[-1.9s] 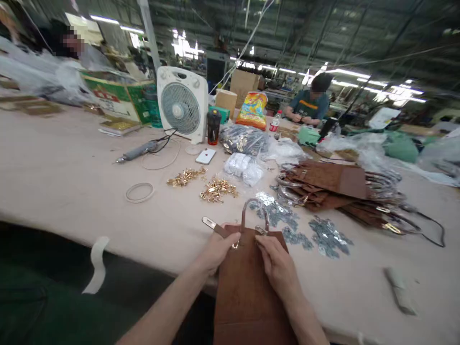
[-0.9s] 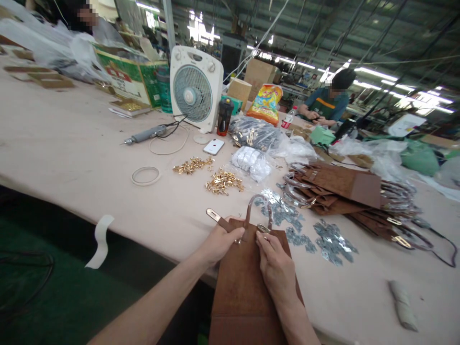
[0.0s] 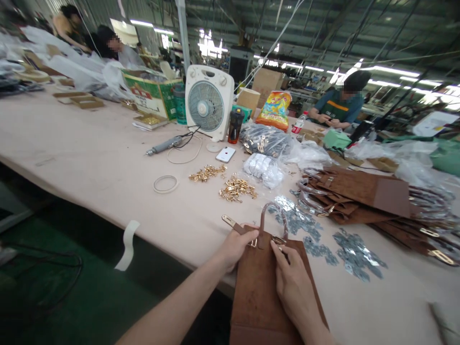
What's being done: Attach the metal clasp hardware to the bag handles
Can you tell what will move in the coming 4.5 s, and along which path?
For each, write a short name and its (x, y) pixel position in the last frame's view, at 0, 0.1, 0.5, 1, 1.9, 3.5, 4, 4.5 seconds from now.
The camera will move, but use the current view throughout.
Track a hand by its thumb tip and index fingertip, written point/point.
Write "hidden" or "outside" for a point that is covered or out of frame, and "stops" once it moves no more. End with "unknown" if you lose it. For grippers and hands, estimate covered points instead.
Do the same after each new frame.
brown leather bag panel with handle: (264, 289) (263, 289) (266, 296) (268, 297) (263, 294) outside outside outside
left hand: (261, 233)/(260, 230) (259, 229)/(259, 228) (252, 224)/(257, 227) (248, 223)/(254, 225) (245, 224)/(254, 225) outside/(387, 297) outside (337, 311)/(326, 285)
right hand: (281, 262)/(270, 241) (281, 261)/(274, 241) (260, 255)/(261, 238) (262, 250)/(262, 244) (251, 245)/(252, 237) unknown

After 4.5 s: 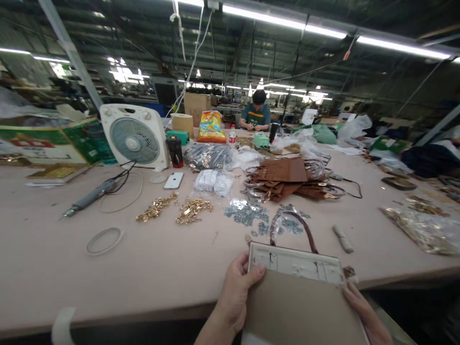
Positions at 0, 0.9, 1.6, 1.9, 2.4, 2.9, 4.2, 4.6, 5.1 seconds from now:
brown leather bag panel with handle: (300, 305) (254, 290) (245, 283) (246, 281) (254, 270) (251, 266) (250, 274) (249, 277) (245, 278)
left hand: (265, 266)/(264, 253) (229, 245)/(227, 240) (215, 244)/(203, 231) (227, 247)/(234, 237) (247, 247)/(245, 236) (245, 248)/(243, 236) (246, 253)/(242, 235) (245, 251)/(242, 235) (253, 252)/(261, 241)

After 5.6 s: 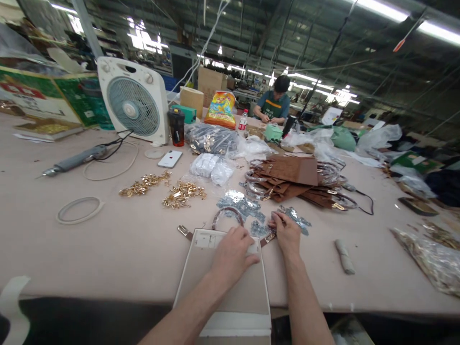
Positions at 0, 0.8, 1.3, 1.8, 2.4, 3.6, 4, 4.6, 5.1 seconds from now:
brown leather bag panel with handle: (226, 287) (225, 286) (227, 291) (226, 290) (222, 277) (224, 294) stops
small silver backing plate: (274, 219) (263, 231) (255, 249) stops
small silver backing plate: hidden hidden hidden hidden hidden (268, 216) (263, 217) (227, 244) (224, 246)
left hand: (257, 261)/(254, 246) (257, 255)/(255, 248) (261, 261)/(253, 243) (259, 259)/(253, 243) (257, 261)/(255, 242) (228, 257)/(227, 239) (231, 261)/(228, 238) (233, 259)/(228, 240) (232, 257)/(226, 241)
right hand: (275, 214)/(273, 213) (270, 234)/(267, 232) (260, 248)/(257, 243) (254, 245)/(252, 244) (279, 216)/(276, 213) (267, 214)/(268, 214) (264, 218)/(265, 214) (227, 244)/(227, 247) (225, 246)/(223, 251)

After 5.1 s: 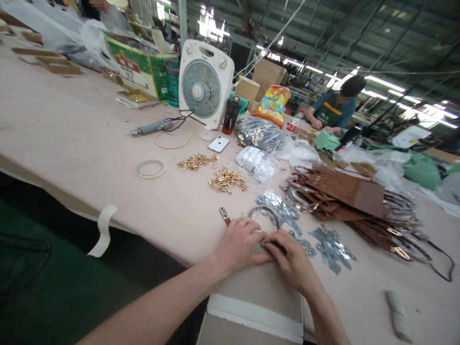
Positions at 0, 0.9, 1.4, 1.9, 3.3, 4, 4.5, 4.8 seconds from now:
brown leather bag panel with handle: (257, 286) (255, 287) (257, 286) (270, 274) (256, 291) stops
small silver backing plate: hidden hidden hidden hidden (321, 235) (247, 236) (249, 238) (252, 240)
left hand: (272, 257)/(268, 240) (271, 258)/(268, 237) (272, 257)/(272, 239) (268, 252)/(272, 235) (244, 251)/(245, 235) (243, 252)/(242, 241) (243, 248)/(240, 242) (246, 263)/(243, 236)
right hand: (269, 243)/(265, 248) (269, 246)/(263, 246) (271, 244)/(268, 242) (340, 239)/(330, 233) (326, 240)/(331, 234) (252, 231)/(251, 228) (251, 234)/(251, 230) (254, 238)/(252, 237)

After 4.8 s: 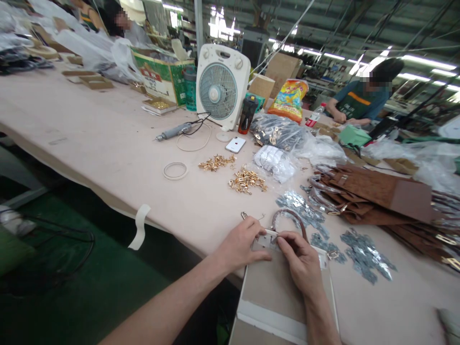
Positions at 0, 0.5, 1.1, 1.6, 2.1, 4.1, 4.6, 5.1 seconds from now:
brown leather bag panel with handle: (284, 290) (285, 290) (286, 291) (303, 289) (292, 289) (292, 282) (288, 275) (284, 269)
small silver backing plate: (275, 241) (263, 241) (261, 243) (260, 235) stops
gray tape-wrapped hand tool: (450, 324) (450, 324) (450, 324) (450, 324) (451, 325) (361, 275) stops
left hand: (272, 263)/(268, 236) (273, 261)/(267, 237) (271, 256)/(269, 235) (276, 249)/(280, 239) (327, 290)/(332, 267) (331, 282)/(325, 251) unknown
right hand: (280, 239)/(277, 238) (270, 239)/(267, 240) (269, 237)/(266, 231) (424, 324)/(407, 304) (431, 305)/outside (401, 268)/(384, 279) unknown

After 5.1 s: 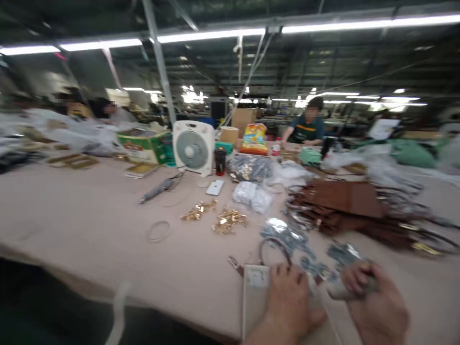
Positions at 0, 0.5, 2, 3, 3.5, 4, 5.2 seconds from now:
brown leather bag panel with handle: (280, 311) (292, 337) (294, 338) (285, 336) (281, 335) (280, 333) (278, 339)
gray tape-wrapped hand tool: (337, 292) (338, 293) (328, 275) (321, 286) (296, 284) (288, 284) (284, 263)
left hand: (332, 318)/(312, 283) (326, 310)/(312, 276) (328, 312)/(309, 280) (284, 286)/(288, 280) (281, 287)/(285, 280) (280, 286)/(285, 279) (280, 285)/(280, 267)

